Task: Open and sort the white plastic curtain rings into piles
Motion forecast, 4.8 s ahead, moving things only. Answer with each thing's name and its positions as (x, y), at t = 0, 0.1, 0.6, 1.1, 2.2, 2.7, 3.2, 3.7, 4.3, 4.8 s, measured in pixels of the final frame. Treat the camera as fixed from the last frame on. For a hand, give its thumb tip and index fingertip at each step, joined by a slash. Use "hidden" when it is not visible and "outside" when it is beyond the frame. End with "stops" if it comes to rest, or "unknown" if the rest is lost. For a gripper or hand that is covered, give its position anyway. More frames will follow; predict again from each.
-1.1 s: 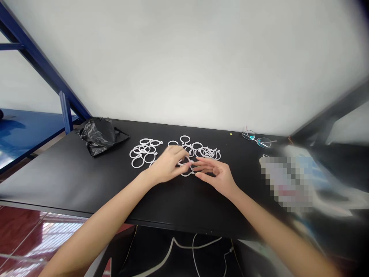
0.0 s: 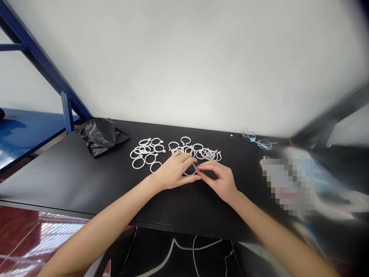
white plastic curtain ring: (190, 169) (191, 169) (192, 174) (191, 174) hidden hidden hidden (125, 166) stops
white plastic curtain ring: (174, 145) (174, 145) (174, 145) (174, 145) (174, 145) (174, 145) (174, 145) (175, 142) (190, 167) (193, 171)
left hand: (199, 175)/(196, 164) (201, 174)/(195, 169) (197, 171)/(192, 177) (196, 169)/(189, 174) (164, 152)/(163, 148) (156, 160)/(153, 156) (160, 154)/(168, 149) (178, 150)/(177, 150) (199, 166)/(189, 173) (197, 168)/(192, 176)
right hand: (200, 172)/(198, 170) (199, 173)/(197, 170) (197, 176)/(196, 174) (197, 176)/(195, 170) (202, 165)/(199, 163) (203, 166)/(199, 163) (203, 166)/(199, 164) (204, 165)/(201, 163) (200, 172)/(198, 168) (198, 172)/(196, 172)

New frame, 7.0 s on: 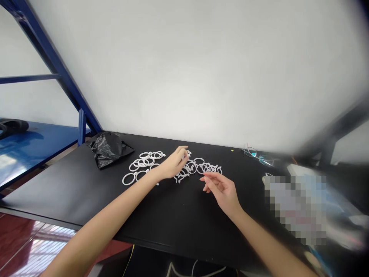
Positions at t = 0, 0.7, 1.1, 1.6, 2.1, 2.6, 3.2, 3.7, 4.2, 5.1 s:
white plastic curtain ring: (186, 153) (197, 179) hidden hidden hidden hidden hidden hidden hidden hidden
white plastic curtain ring: hidden hidden hidden hidden (183, 171) (193, 179) (192, 181) hidden hidden hidden
white plastic curtain ring: hidden hidden hidden hidden hidden hidden hidden (177, 174) (177, 174) (190, 171)
left hand: (188, 157)/(188, 160) (200, 182)/(202, 183) (168, 159)/(165, 152) (162, 160)/(163, 156) (187, 174)/(188, 169) (198, 186)/(197, 173) (201, 187)/(196, 179) (157, 167)/(157, 159) (177, 180)/(180, 171) (193, 175)/(188, 171)
right hand: (205, 178)/(202, 175) (203, 181)/(201, 182) (208, 175)/(203, 172) (208, 175)/(203, 175) (208, 175)/(204, 175) (201, 183)/(199, 178) (202, 183)/(199, 185) (206, 181)/(202, 174) (208, 178)/(204, 173) (201, 183)/(200, 175)

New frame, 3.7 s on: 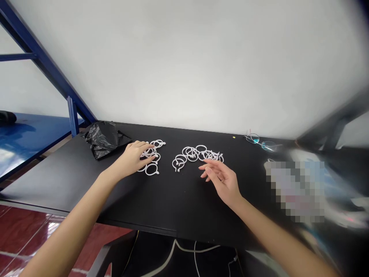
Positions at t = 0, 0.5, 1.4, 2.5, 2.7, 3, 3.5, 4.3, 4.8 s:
white plastic curtain ring: (178, 163) (178, 163) (190, 160) (198, 173) (198, 172) (154, 139) hidden hidden hidden
white plastic curtain ring: (181, 158) (181, 158) (181, 158) (181, 158) (181, 158) (181, 158) (181, 158) (193, 170) (193, 171)
left hand: (157, 156)/(156, 149) (177, 169)/(180, 160) (194, 163)/(189, 160) (203, 180)/(211, 172) (200, 175)/(207, 167) (160, 138)/(161, 134) (162, 143)/(162, 143) (199, 173)/(197, 171) (200, 175)/(198, 169)
right hand: (207, 169)/(203, 162) (210, 166)/(205, 161) (203, 171)/(201, 164) (205, 171)/(203, 174) (206, 170)/(203, 167) (209, 169)/(206, 160) (207, 169)/(204, 163) (200, 171)/(199, 170) (201, 172)/(200, 171)

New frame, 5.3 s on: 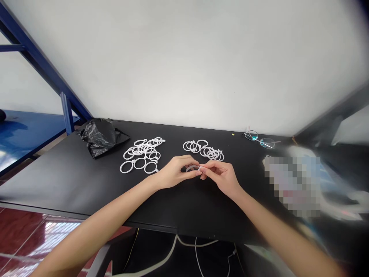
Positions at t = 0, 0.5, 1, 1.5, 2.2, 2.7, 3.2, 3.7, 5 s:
white plastic curtain ring: (193, 169) (194, 170) (193, 170) (193, 171) (192, 172) (183, 156) (153, 147) hidden hidden
left hand: (200, 172)/(201, 171) (200, 171)/(203, 172) (200, 172)/(204, 172) (196, 167)/(197, 175) (194, 165)/(191, 176) (188, 154)/(187, 157) (159, 151)/(158, 147) (175, 148)/(174, 147) (191, 156)/(184, 158)
right hand: (201, 170)/(200, 170) (200, 169)/(200, 169) (199, 170)/(199, 172) (198, 170)/(199, 171) (197, 173)/(193, 170) (203, 166)/(198, 162) (205, 157)/(202, 157) (197, 152)/(194, 155) (195, 169)/(193, 160)

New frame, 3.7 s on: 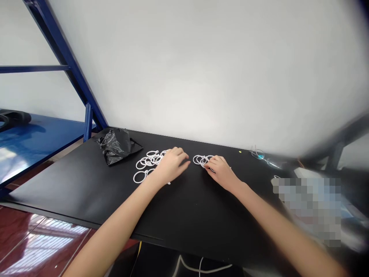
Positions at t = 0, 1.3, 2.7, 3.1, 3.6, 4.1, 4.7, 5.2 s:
white plastic curtain ring: hidden (200, 179) (166, 156) hidden hidden hidden hidden hidden
white plastic curtain ring: (198, 159) (198, 159) (198, 159) (198, 159) (196, 178) (199, 177) (198, 176) hidden
white plastic curtain ring: hidden (204, 159) (204, 159) (201, 160) (200, 175) (206, 176) (207, 176) (204, 179)
left hand: (188, 162)/(186, 160) (206, 172)/(198, 172) (172, 156)/(170, 157) (175, 155)/(174, 157) (199, 186)/(202, 179) (204, 185)/(204, 173) (203, 181)/(200, 170) (170, 159)/(172, 154)
right hand: (207, 167)/(204, 170) (208, 184)/(207, 175) (212, 176)/(209, 171) (205, 165)/(200, 165) (204, 182)/(201, 182) (209, 181)/(206, 177) (211, 180)/(207, 176) (206, 185)/(202, 184)

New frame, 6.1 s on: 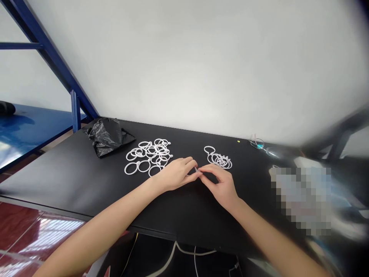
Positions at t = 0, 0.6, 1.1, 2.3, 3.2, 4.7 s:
white plastic curtain ring: (193, 169) (181, 157) (161, 149) hidden hidden hidden
white plastic curtain ring: (209, 149) (209, 149) (209, 149) (192, 161) (191, 175) hidden
left hand: (201, 173)/(196, 172) (189, 162)/(184, 158) (170, 152)/(165, 148) (194, 155)/(192, 158) (192, 170)/(189, 180) (190, 153)/(185, 166)
right hand: (201, 174)/(198, 173) (203, 171)/(202, 164) (209, 165)/(207, 163) (199, 169)/(198, 163) (194, 179)/(190, 179) (200, 169)/(198, 163)

